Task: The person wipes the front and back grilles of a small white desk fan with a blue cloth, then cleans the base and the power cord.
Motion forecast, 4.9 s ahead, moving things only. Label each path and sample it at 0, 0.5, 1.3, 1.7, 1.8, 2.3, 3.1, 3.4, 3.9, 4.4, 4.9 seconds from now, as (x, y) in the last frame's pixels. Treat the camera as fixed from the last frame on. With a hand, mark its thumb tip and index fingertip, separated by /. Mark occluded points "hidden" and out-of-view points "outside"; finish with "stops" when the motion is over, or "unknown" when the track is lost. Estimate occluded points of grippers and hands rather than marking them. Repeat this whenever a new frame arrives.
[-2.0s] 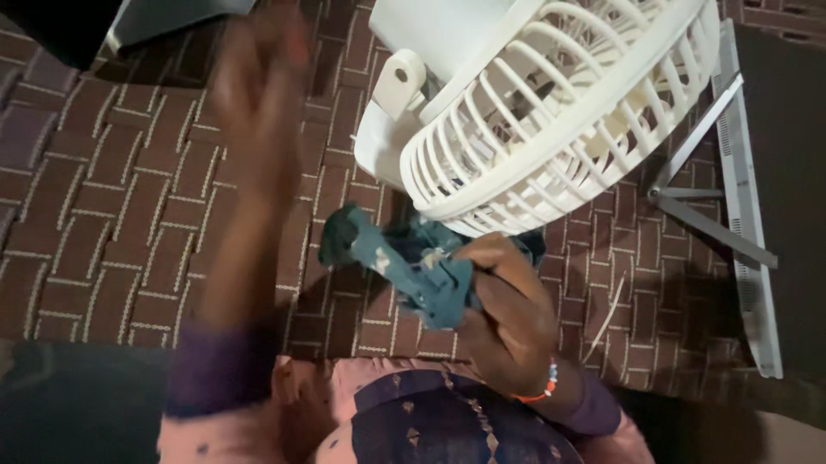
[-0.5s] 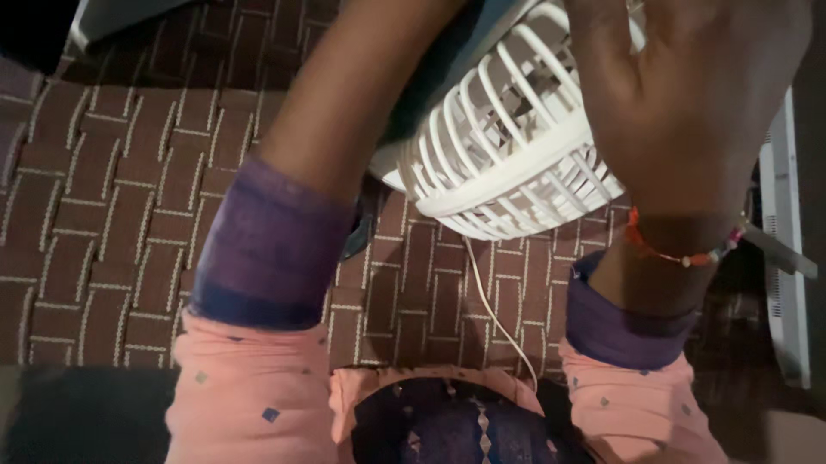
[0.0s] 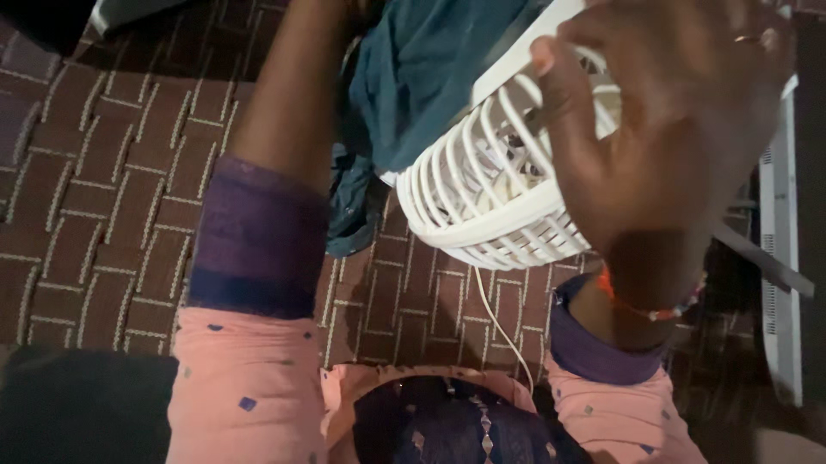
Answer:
white desk fan: (503, 168) (528, 176) (594, 154) (562, 138) (554, 135) (558, 152) (556, 134) (559, 141) (554, 136) (554, 130) (557, 137)
blue cloth: hidden hidden (447, 113) (298, 143) (163, 132) (346, 110) (314, 126) (305, 166) (311, 152) (315, 117) (320, 157)
right hand: (578, 100)/(587, 78) (590, 88)/(583, 95) (640, 136)/(647, 150) (656, 122)/(657, 139) (653, 117)/(656, 137) (642, 143)/(647, 141) (648, 142)/(651, 142) (658, 142)/(659, 139) (650, 139)/(654, 139) (643, 132)/(645, 136) (637, 152)/(636, 150)

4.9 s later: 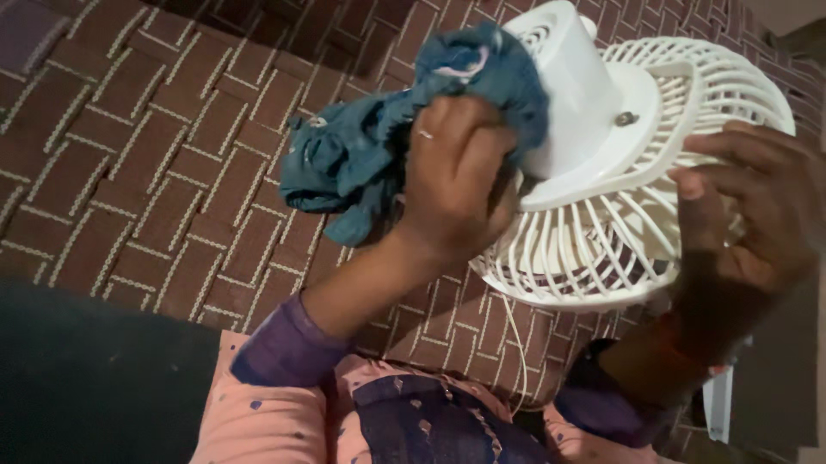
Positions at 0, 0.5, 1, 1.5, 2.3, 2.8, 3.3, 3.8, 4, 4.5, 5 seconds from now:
white desk fan: (607, 161) (627, 191) (642, 177) (621, 162) (590, 146) (589, 151) (591, 151) (624, 190) (617, 173) (608, 158) (602, 154)
blue cloth: (400, 129) (416, 108) (442, 118) (484, 99) (355, 171) (333, 210) (402, 167) (404, 132) (385, 139) (380, 139) (375, 156)
left hand: (525, 153)/(511, 125) (605, 129)/(613, 106) (589, 158)/(568, 138) (500, 183)/(506, 176) (309, 135)/(299, 123) (256, 127)/(275, 99) (335, 103)/(343, 80) (636, 79)/(636, 49) (571, 119)/(576, 86) (543, 181)/(577, 130) (513, 213)/(528, 170)
right hand: (688, 188)/(682, 187) (703, 180)/(687, 189) (681, 172)/(668, 187) (657, 168)/(656, 186) (694, 178)/(676, 188) (689, 169)/(670, 186) (687, 173)/(670, 185) (676, 175)/(661, 193) (667, 179)/(657, 198) (629, 202)/(636, 219) (617, 210)/(625, 222)

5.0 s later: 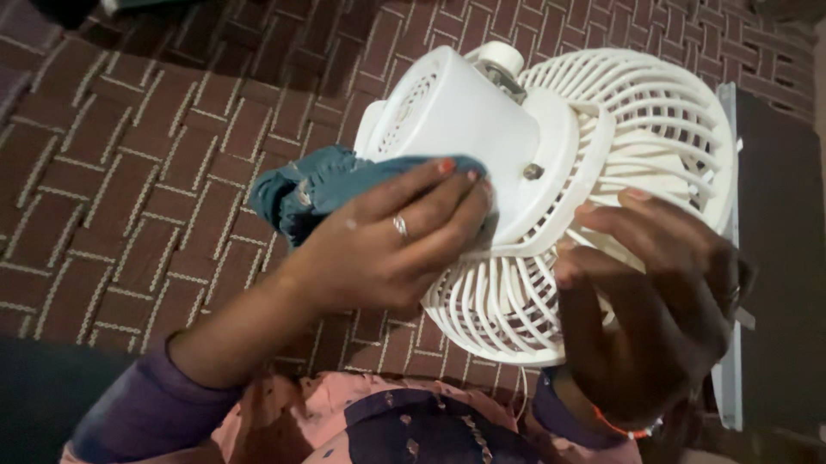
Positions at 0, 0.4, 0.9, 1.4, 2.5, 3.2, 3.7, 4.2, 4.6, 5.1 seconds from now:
white desk fan: (549, 187) (543, 192) (537, 188) (536, 172) (546, 170) (566, 169) (553, 172) (557, 173) (568, 174) (561, 181)
blue cloth: (329, 191) (304, 201) (350, 253) (361, 247) (272, 240) (286, 314) stops
left hand: (470, 246)/(479, 203) (429, 233)/(414, 213) (423, 206)/(414, 200) (420, 194)/(422, 150) (473, 237)/(450, 209) (466, 147)/(500, 72) (435, 154)/(472, 50) (464, 143)/(478, 89) (451, 190)/(513, 75) (428, 173)/(493, 90)
right hand: (569, 248)/(578, 260) (570, 249)/(580, 257) (590, 241)/(600, 247) (590, 226)/(598, 239) (591, 230)/(600, 234) (592, 224)/(596, 222) (591, 225)/(595, 225) (605, 217)/(608, 224) (605, 217)/(606, 225) (591, 230)/(602, 236)

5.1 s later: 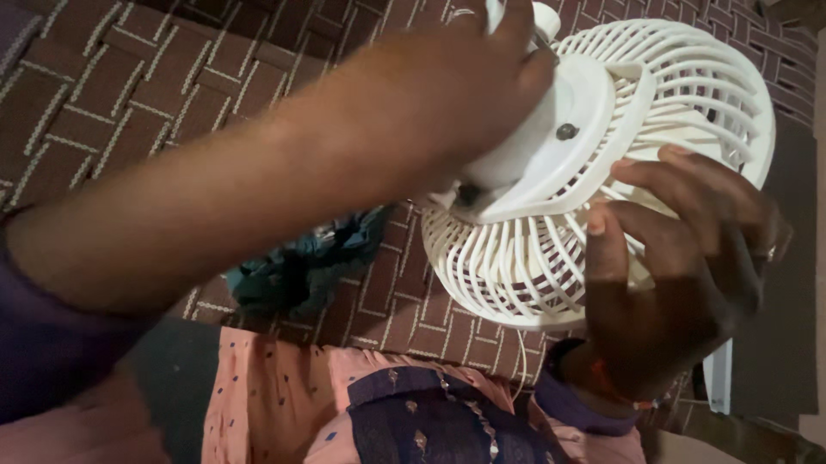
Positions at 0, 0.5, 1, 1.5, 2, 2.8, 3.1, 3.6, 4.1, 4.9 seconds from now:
white desk fan: (581, 155) (568, 154) (563, 144) (555, 147) (550, 143) (557, 144) (555, 150) (567, 149) (563, 142) (563, 126)
blue cloth: (303, 264) (301, 216) (271, 195) (312, 198) (308, 194) (205, 193) (203, 94) (351, 81) (411, 93) (372, 146)
left hand: (440, 142)/(516, 56) (295, 111)/(305, 74) (187, 124)/(213, 154) (291, 161)/(274, 125) (250, 162)/(237, 162) (203, 185)/(198, 208) (352, 172)/(345, 148) (539, 41)/(535, 6) outside (375, 65)/(369, 40)
right hand: (607, 206)/(617, 213) (626, 214)/(626, 222) (630, 225)/(630, 231) (609, 214)/(615, 227) (608, 216)/(611, 225) (612, 219)/(615, 220) (595, 225)/(604, 224) (609, 167)/(589, 186) (632, 142)/(620, 158) (657, 102)/(641, 111)

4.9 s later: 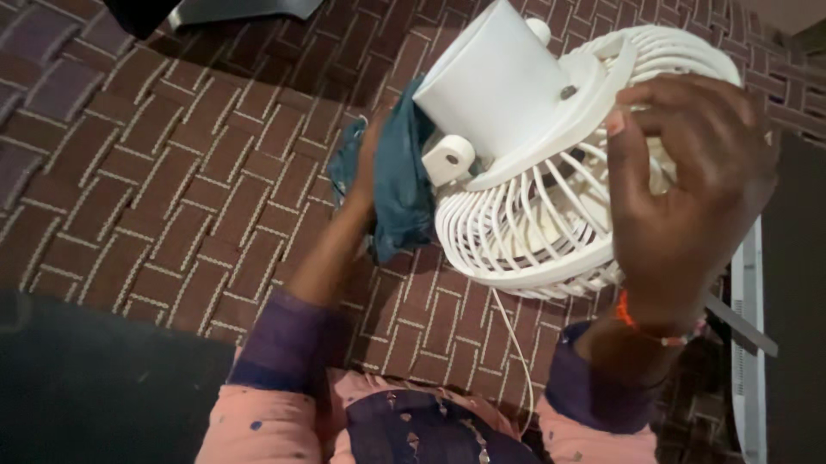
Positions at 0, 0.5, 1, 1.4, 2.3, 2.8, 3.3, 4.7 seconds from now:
white desk fan: (555, 148) (561, 160) (544, 151) (533, 152) (527, 142) (521, 194) stops
blue cloth: (394, 174) (329, 131) (386, 171) (404, 184) (380, 232) (395, 223) (424, 231) (439, 275)
left hand: (396, 105)/(391, 85) (506, 97)/(479, 77) unknown
right hand: (631, 123)/(620, 132) (630, 138)/(612, 139) (628, 106)/(630, 100) (638, 131)/(635, 115) (622, 112)/(611, 108) (564, 312)/(569, 300) (530, 348)/(540, 342) (472, 226)/(478, 209)

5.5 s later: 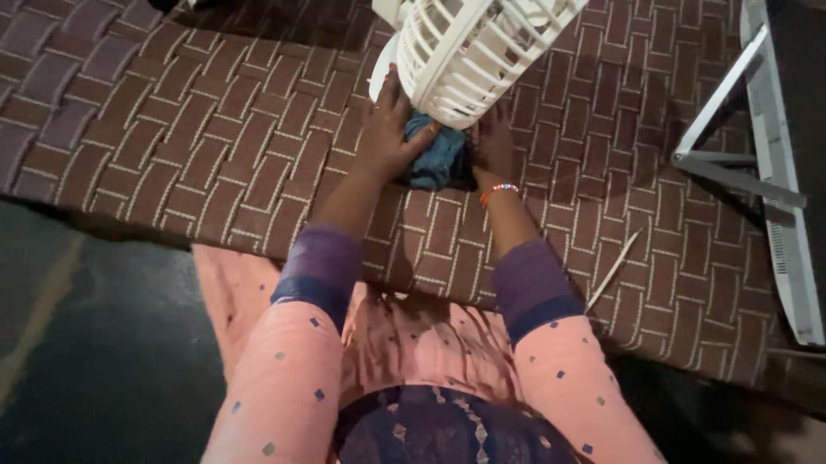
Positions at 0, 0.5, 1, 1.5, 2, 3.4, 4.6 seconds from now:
blue cloth: (436, 155) (440, 146) (442, 154) (427, 140) (431, 142) (428, 135) (419, 121)
left hand: (434, 132)/(415, 80) (437, 119)/(421, 80) (441, 130)/(429, 91) (434, 125)/(408, 69) (436, 125)/(411, 70) (412, 131)/(380, 79) (411, 121)/(378, 71)
right hand: (469, 120)/(476, 93) (462, 125)/(466, 95) (468, 113)/(475, 92) (492, 135)/(493, 140) (481, 154)/(490, 142) (479, 111)/(478, 92) (468, 142)/(488, 121)

